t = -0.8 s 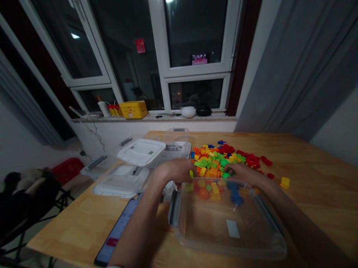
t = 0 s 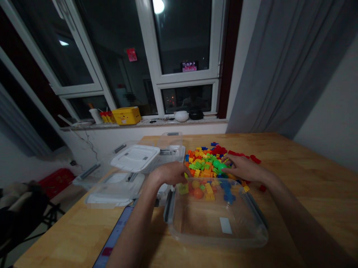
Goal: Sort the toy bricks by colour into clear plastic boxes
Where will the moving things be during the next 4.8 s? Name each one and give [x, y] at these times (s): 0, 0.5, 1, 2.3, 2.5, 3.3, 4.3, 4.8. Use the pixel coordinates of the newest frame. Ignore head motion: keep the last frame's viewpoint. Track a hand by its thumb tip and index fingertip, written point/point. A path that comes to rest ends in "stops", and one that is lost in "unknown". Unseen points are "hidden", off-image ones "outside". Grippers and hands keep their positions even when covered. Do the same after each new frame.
green egg-shaped toy: [222, 168] [214, 184] [204, 209] [201, 210] [199, 211] [203, 209] stops
right hand: [222, 168]/[222, 163] [216, 189]/[213, 178] [208, 213]/[206, 205] [208, 218]/[202, 208] [205, 215]/[201, 207] [217, 167]/[216, 163] [226, 171]/[219, 171] [228, 166]/[221, 162]

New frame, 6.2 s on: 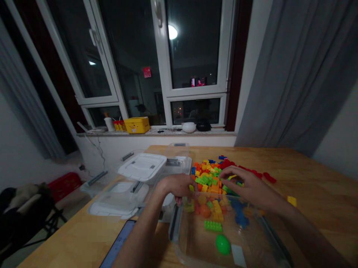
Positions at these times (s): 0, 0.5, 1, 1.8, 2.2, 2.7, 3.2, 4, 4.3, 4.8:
clear plastic box with grey latches: [229, 234] [229, 234] [242, 234] [244, 236] [245, 236] [244, 234] [238, 230] [236, 230] stops
small lime green brick: hidden hidden hidden hidden hidden hidden hidden [221, 201] [210, 237] [210, 237]
left hand: [196, 198]/[196, 201] [195, 197]/[197, 200] [220, 198]/[209, 194] [225, 197]/[208, 202] [219, 191]/[209, 194] [201, 202]/[207, 189] [193, 202]/[200, 190] stops
right hand: [222, 179]/[220, 179] [232, 181]/[229, 179] [236, 187]/[232, 183] [235, 186]/[234, 186] [235, 185]/[232, 182] [234, 185]/[232, 185] [231, 176]/[234, 182] [222, 208]/[218, 201] [226, 182]/[221, 177] [230, 184]/[227, 179]

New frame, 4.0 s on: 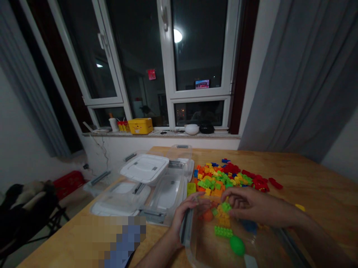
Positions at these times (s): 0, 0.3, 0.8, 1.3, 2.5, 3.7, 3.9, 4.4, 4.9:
small lime green brick: [226, 207] [214, 244] stops
green egg-shaped toy: [229, 187] [229, 187] [229, 187] [229, 187] [228, 184] [226, 242] stops
right hand: [226, 214]/[221, 206] [230, 186]/[225, 181] [234, 188]/[231, 183] [232, 191]/[229, 183] [229, 187]/[227, 181] [236, 253]/[231, 243] [236, 250]/[232, 243] [226, 190]/[228, 196] [237, 197]/[234, 194]

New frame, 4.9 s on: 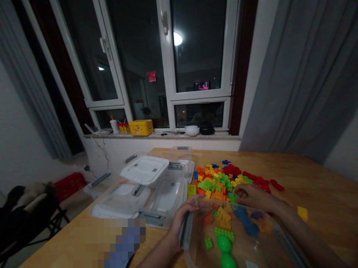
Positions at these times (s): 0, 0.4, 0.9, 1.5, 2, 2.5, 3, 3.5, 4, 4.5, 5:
narrow lime green brick: hidden hidden [233, 198] [234, 194] [228, 205] [232, 240] [223, 252] [213, 265] stops
right hand: [238, 199]/[236, 197] [241, 201]/[234, 199] [242, 200]/[235, 199] [238, 191]/[235, 192] [230, 200]/[224, 198] [238, 233]/[227, 231] [232, 231]/[219, 221] [233, 186]/[231, 189] [245, 195]/[244, 198] [238, 201]/[237, 200] [238, 194]/[236, 195]

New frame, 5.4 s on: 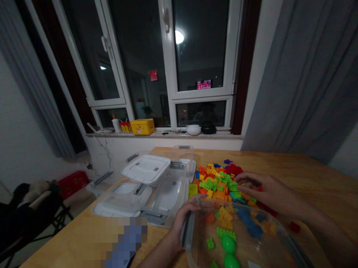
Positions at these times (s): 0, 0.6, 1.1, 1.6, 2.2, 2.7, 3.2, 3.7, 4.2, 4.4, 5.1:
rectangular lime green brick: [236, 193] [233, 239] [239, 254] [211, 245] stops
rounded lime green brick: hidden hidden hidden hidden [253, 197] [253, 197] [252, 199] [244, 184] [232, 220] [232, 236] [226, 265]
right hand: [237, 186]/[234, 183] [235, 233]/[226, 232] [247, 250]/[239, 246] [229, 201]/[227, 203] [254, 187]/[253, 189] [258, 199]/[253, 199] [260, 201]/[258, 200] [244, 188]/[243, 181] [234, 227]/[224, 213] [242, 246]/[228, 234] [234, 226]/[223, 214]

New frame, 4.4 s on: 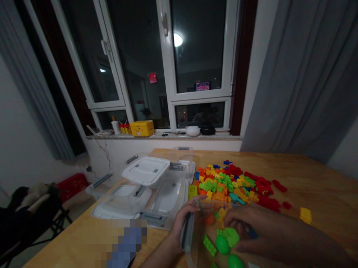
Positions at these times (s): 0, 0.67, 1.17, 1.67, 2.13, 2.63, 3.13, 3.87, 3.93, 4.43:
rounded lime green brick: [232, 237] [225, 266] stops
small lime green brick: hidden hidden hidden hidden hidden [232, 196] [232, 218] [234, 228] [227, 230] [227, 230]
right hand: [241, 247]/[227, 235] [232, 227]/[222, 215] [234, 190]/[234, 193] [224, 210]/[216, 208] [219, 218]/[213, 211] [233, 193]/[230, 186] [232, 222]/[227, 212] [234, 240]/[226, 222] [232, 230]/[226, 216] [233, 189]/[233, 191]

